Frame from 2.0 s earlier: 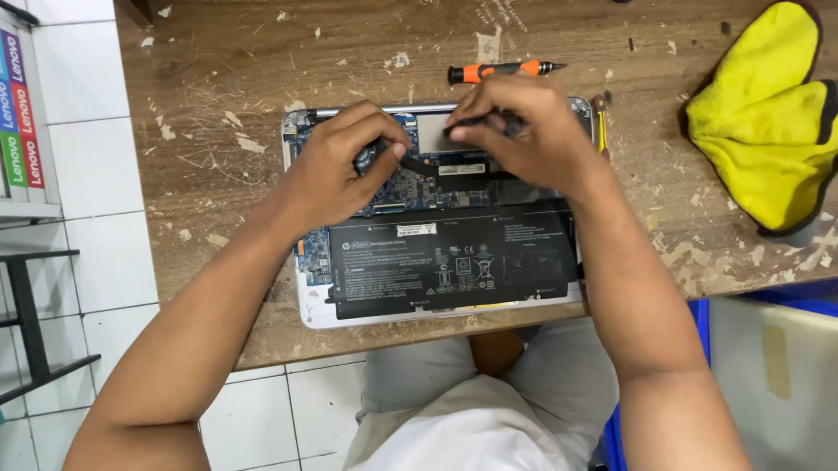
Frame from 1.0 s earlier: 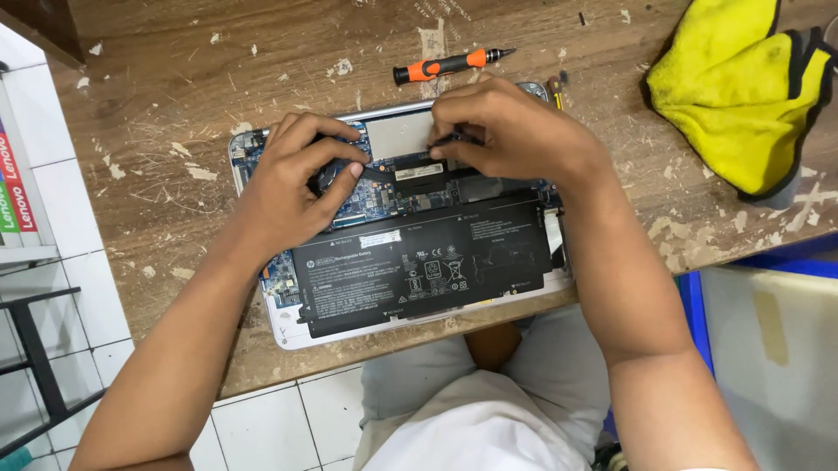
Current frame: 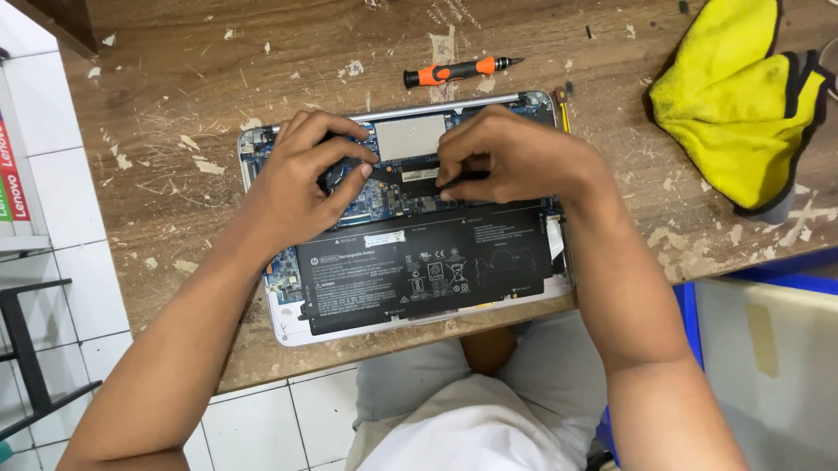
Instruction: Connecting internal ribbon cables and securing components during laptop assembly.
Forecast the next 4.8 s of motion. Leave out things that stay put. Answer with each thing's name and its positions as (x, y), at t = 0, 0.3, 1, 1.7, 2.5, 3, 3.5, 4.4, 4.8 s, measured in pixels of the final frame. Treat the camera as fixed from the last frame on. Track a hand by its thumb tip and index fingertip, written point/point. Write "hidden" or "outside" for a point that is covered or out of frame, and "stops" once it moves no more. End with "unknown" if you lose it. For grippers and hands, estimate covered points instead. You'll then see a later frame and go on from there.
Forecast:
left hand: (370, 170)/(370, 159) (367, 167)/(371, 165) (380, 193)/(371, 160) (367, 180)/(359, 160) stops
right hand: (445, 199)/(459, 192) (412, 208)/(410, 205) (408, 207)/(406, 201) (428, 188)/(415, 182) (408, 201)/(405, 194) (412, 200)/(415, 194) (406, 203)/(401, 195) (414, 199)/(408, 196) (417, 196)/(410, 191)

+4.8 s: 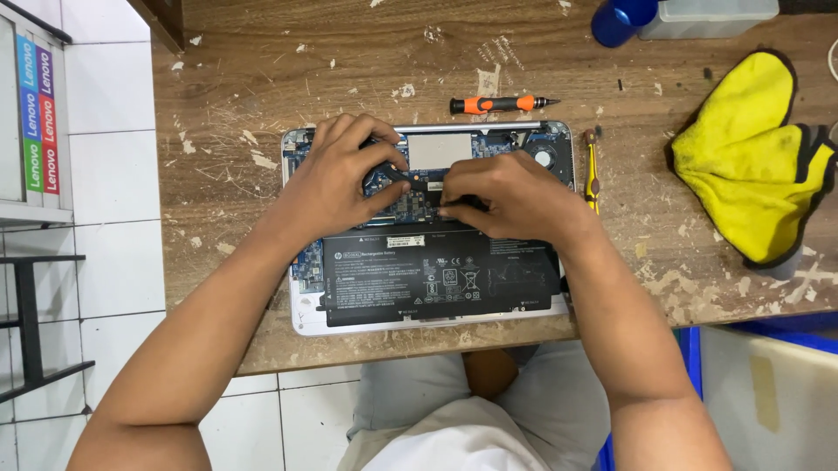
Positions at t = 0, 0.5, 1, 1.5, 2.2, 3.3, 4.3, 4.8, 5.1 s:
right hand: (452, 210)/(448, 205) (455, 221)/(438, 215) (460, 192)/(472, 191) (490, 204)/(471, 197) (481, 192)/(483, 185) (482, 215)/(486, 213) (448, 212)/(451, 209) (481, 202)/(471, 201) (450, 214)/(447, 213)

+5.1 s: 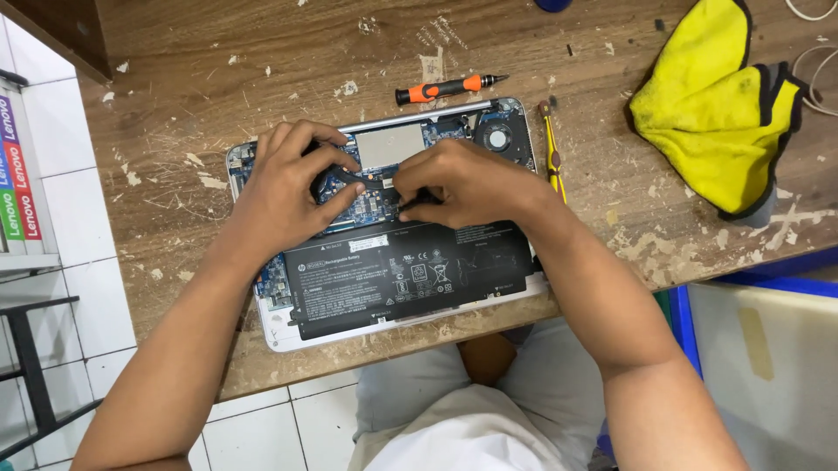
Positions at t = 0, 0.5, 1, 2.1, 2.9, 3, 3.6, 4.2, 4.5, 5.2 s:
right hand: (408, 210)/(404, 210) (402, 203)/(389, 196) (401, 209)/(388, 203) (411, 198)/(409, 196) (409, 202)/(402, 198) (412, 205)/(406, 200) (421, 203)/(418, 203) (411, 206)/(406, 206) (412, 208)/(401, 206) (400, 220)/(386, 216)

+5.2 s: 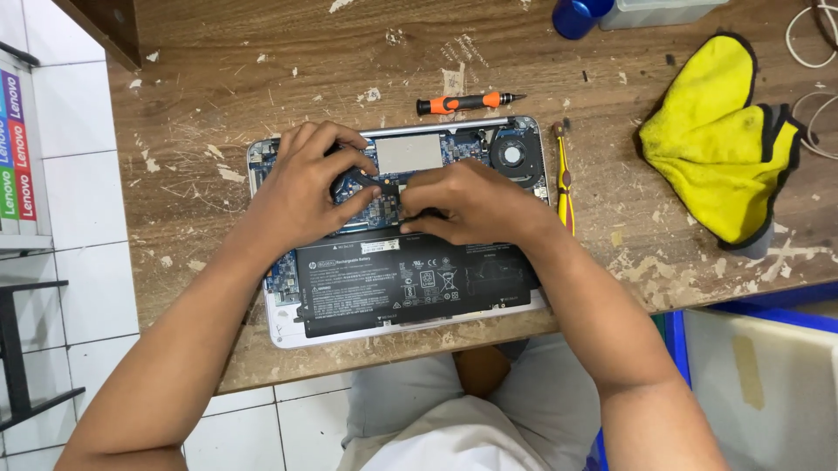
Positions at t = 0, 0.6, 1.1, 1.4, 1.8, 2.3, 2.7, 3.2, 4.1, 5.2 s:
right hand: (414, 225)/(401, 220) (415, 206)/(407, 203) (404, 216)/(410, 210) (404, 216)/(409, 211) (402, 197)/(412, 201) (399, 213)/(405, 212) (403, 229)/(403, 224) (403, 228)/(404, 224) (406, 204)/(412, 201) (403, 217)/(408, 213)

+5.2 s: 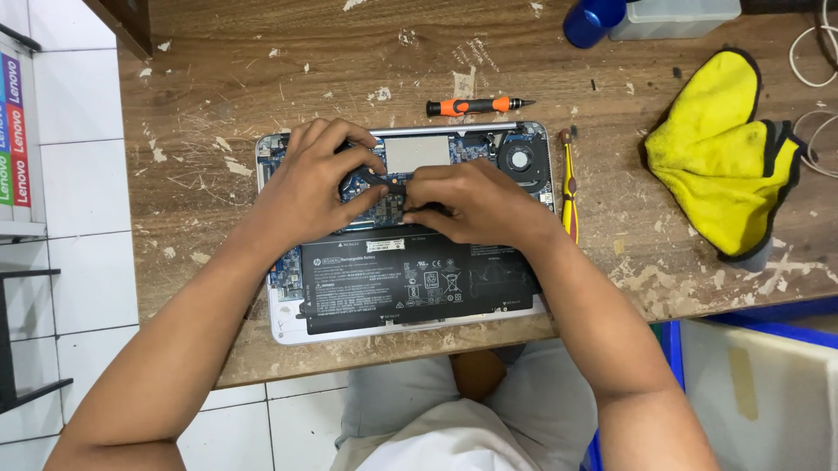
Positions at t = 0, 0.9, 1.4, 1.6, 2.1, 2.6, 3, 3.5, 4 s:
left hand: (379, 193)/(378, 175) (379, 195)/(377, 177) (379, 196)/(377, 178) (378, 196)/(375, 178) (381, 196)/(377, 177) (379, 195)/(376, 178) (380, 194)/(377, 177) (378, 181)/(375, 177) (312, 127)/(309, 131)
right hand: (412, 217)/(418, 213) (402, 220)/(402, 216) (399, 223)/(401, 220) (398, 215)/(406, 210) (399, 215)/(402, 207) (400, 218)/(400, 213) (397, 224)/(398, 220) (394, 219)/(405, 216) (404, 217)/(418, 214)

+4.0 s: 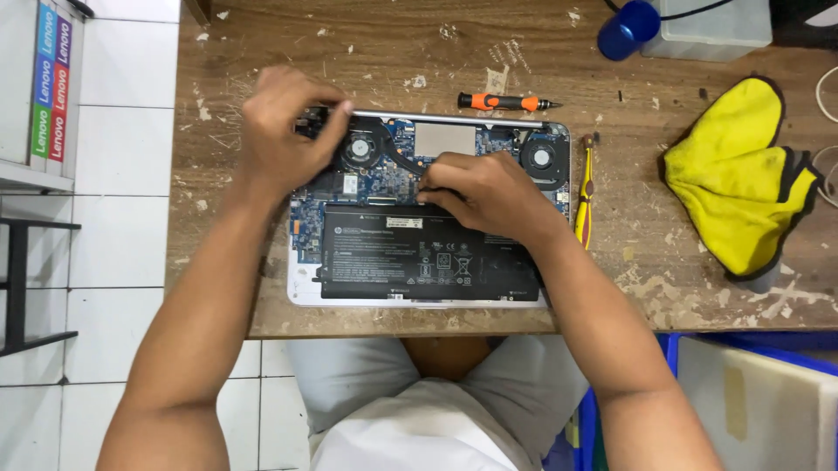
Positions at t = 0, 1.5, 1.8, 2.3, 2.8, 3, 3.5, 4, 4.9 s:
left hand: (346, 97)/(343, 102) (406, 138)/(399, 136) (406, 141)/(396, 136) (413, 131)/(403, 127) (402, 118)/(397, 120) (400, 118)/(395, 123) (397, 134)/(397, 120) (404, 134)/(397, 124) (404, 132)/(401, 113)
right hand: (422, 194)/(436, 193) (409, 198)/(433, 195) (407, 196)/(421, 194) (407, 185)/(421, 187) (407, 176)/(419, 179) (403, 184)/(418, 187) (404, 185)/(408, 186) (410, 192)/(410, 189) (410, 190)/(419, 185)

